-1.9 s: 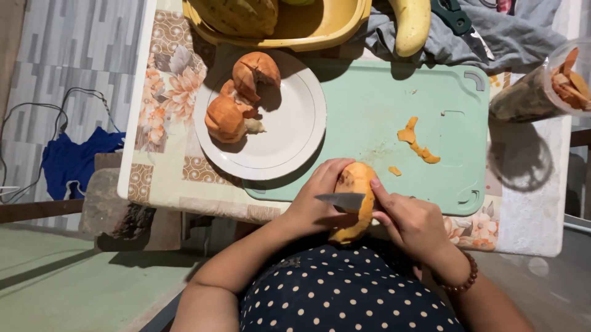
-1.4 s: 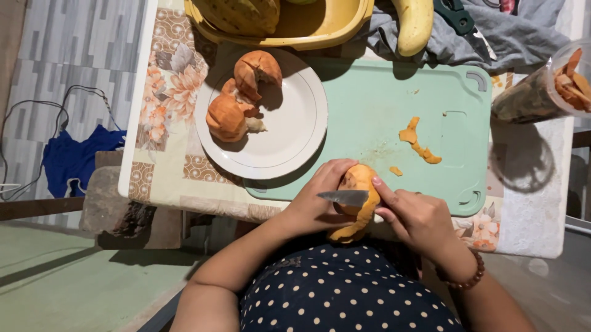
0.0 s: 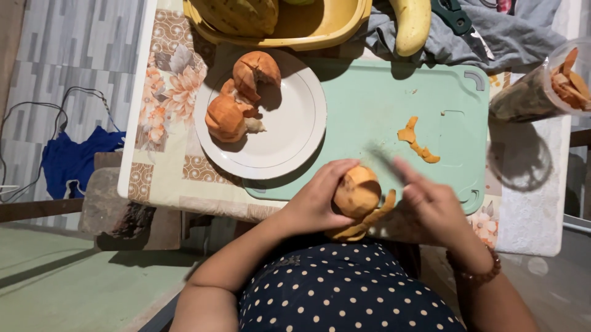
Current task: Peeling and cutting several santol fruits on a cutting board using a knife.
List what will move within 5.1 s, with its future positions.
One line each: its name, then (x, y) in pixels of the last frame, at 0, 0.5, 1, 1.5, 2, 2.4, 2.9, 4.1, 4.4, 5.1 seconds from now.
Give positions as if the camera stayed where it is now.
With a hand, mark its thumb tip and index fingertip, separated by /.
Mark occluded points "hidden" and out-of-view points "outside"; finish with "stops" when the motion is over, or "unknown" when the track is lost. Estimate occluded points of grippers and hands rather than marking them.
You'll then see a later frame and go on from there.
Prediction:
partly peeled round santol fruit: (356, 191) (338, 183) (308, 203) (298, 195) (334, 192) (356, 185) (351, 187) (352, 191) (351, 192) (349, 183)
kitchen knife: (395, 168) (384, 196) (367, 205) (456, 169) (427, 165) (373, 193) (360, 200) (360, 193) (360, 191) (353, 194)
long curled strip of santol peel: (356, 230) (354, 225) (359, 220) (397, 193) (384, 129) stops
left hand: (356, 224)/(359, 164) (352, 214)/(330, 154) (328, 235)/(297, 175) (318, 225)/(279, 168) (345, 220)/(319, 161) (352, 219)/(358, 161) (358, 218)/(352, 160) (359, 219)/(353, 158) (353, 221)/(353, 161) (351, 217)/(347, 157)
right hand: (404, 190)/(399, 160) (385, 222)/(405, 165) (373, 234)/(388, 173) (430, 181)/(467, 124) (407, 191)/(431, 141) (378, 211)/(389, 163) (369, 215)/(364, 177) (374, 208)/(367, 175) (374, 207)/(365, 177) (366, 210)/(361, 181)

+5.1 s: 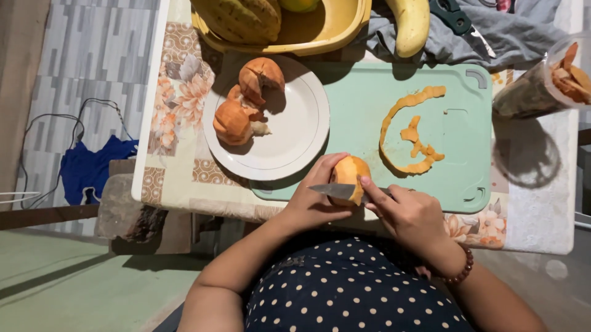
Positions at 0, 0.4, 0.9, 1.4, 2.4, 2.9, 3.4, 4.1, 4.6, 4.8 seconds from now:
partly peeled round santol fruit: (350, 181) (350, 185) (351, 188) (352, 190) (353, 191) (352, 193) (356, 186) (358, 186) (356, 188) (355, 191)
left hand: (353, 214)/(347, 155) (353, 215)/(348, 157) (352, 214)/(350, 160) (350, 221)/(354, 167) (361, 217)/(356, 164) (354, 223)/(356, 166) (350, 213)/(355, 158) (360, 212)/(358, 160) stops
right hand: (367, 208)/(361, 178) (370, 207)/(362, 178) (373, 212)/(365, 177) (376, 207)/(365, 178) (377, 214)/(364, 184) (376, 208)/(366, 179) (376, 210)/(367, 182) (375, 208)/(369, 176) (379, 209)/(368, 180) (380, 213)/(373, 173)

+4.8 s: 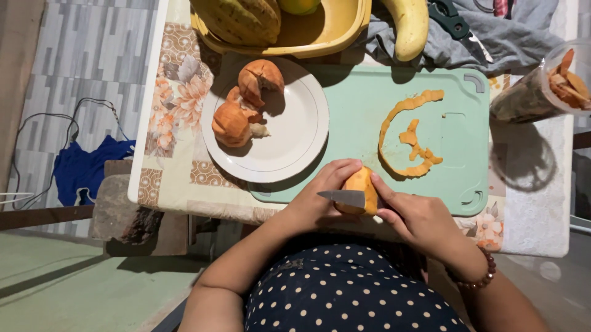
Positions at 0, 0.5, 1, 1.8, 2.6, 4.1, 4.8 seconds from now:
left hand: (357, 214)/(360, 164) (357, 224)/(356, 165) (359, 226)/(357, 169) (357, 220)/(355, 155) (351, 220)/(355, 161) (356, 224)/(350, 155) (357, 224)/(360, 168)
right hand: (380, 213)/(374, 173) (383, 218)/(379, 176) (384, 219)/(371, 183) (375, 215)/(365, 187) (369, 215)/(360, 185) (378, 214)/(368, 184) (380, 212)/(371, 183)

